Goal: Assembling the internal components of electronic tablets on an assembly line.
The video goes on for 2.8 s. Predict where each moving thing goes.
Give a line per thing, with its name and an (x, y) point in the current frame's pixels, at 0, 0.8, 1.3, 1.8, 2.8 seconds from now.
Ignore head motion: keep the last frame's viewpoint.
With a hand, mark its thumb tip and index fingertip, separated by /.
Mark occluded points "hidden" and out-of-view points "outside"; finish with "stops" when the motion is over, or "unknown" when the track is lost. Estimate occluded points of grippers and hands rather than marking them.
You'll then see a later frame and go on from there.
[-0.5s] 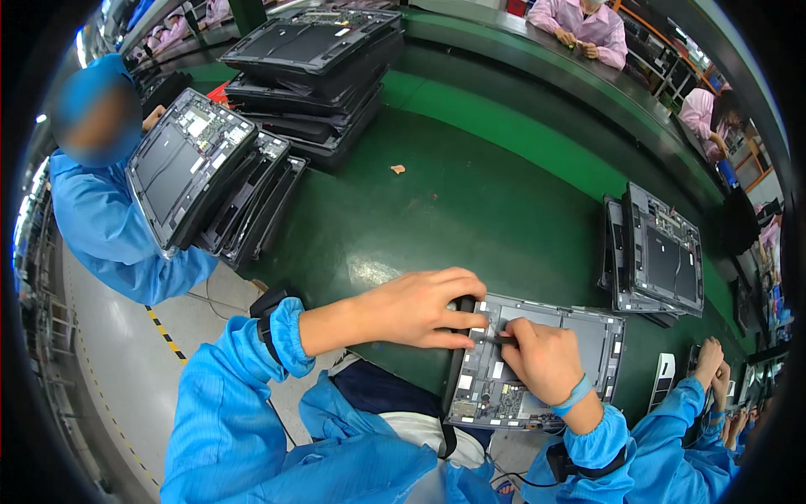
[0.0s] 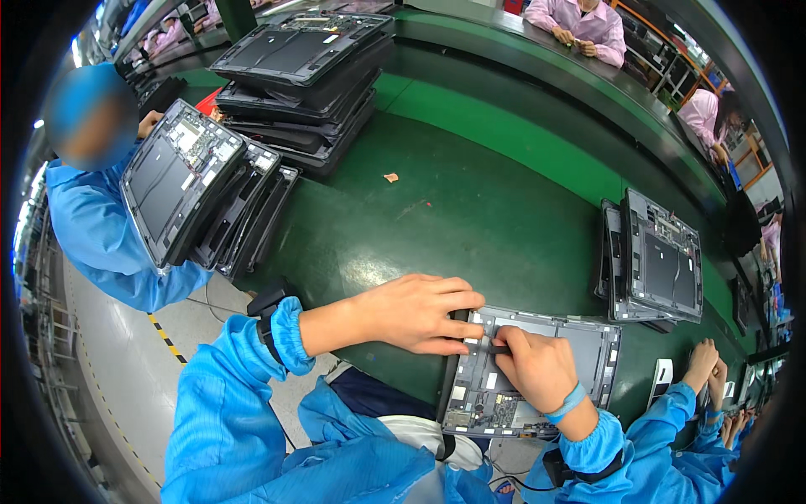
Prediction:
black pry tool: hidden (511, 341) (524, 311) (525, 325) (529, 349)
right hand: (496, 355)/(501, 342) (504, 344)/(510, 338) (504, 318)/(496, 313) (503, 335)/(499, 327) (503, 351)/(505, 348)

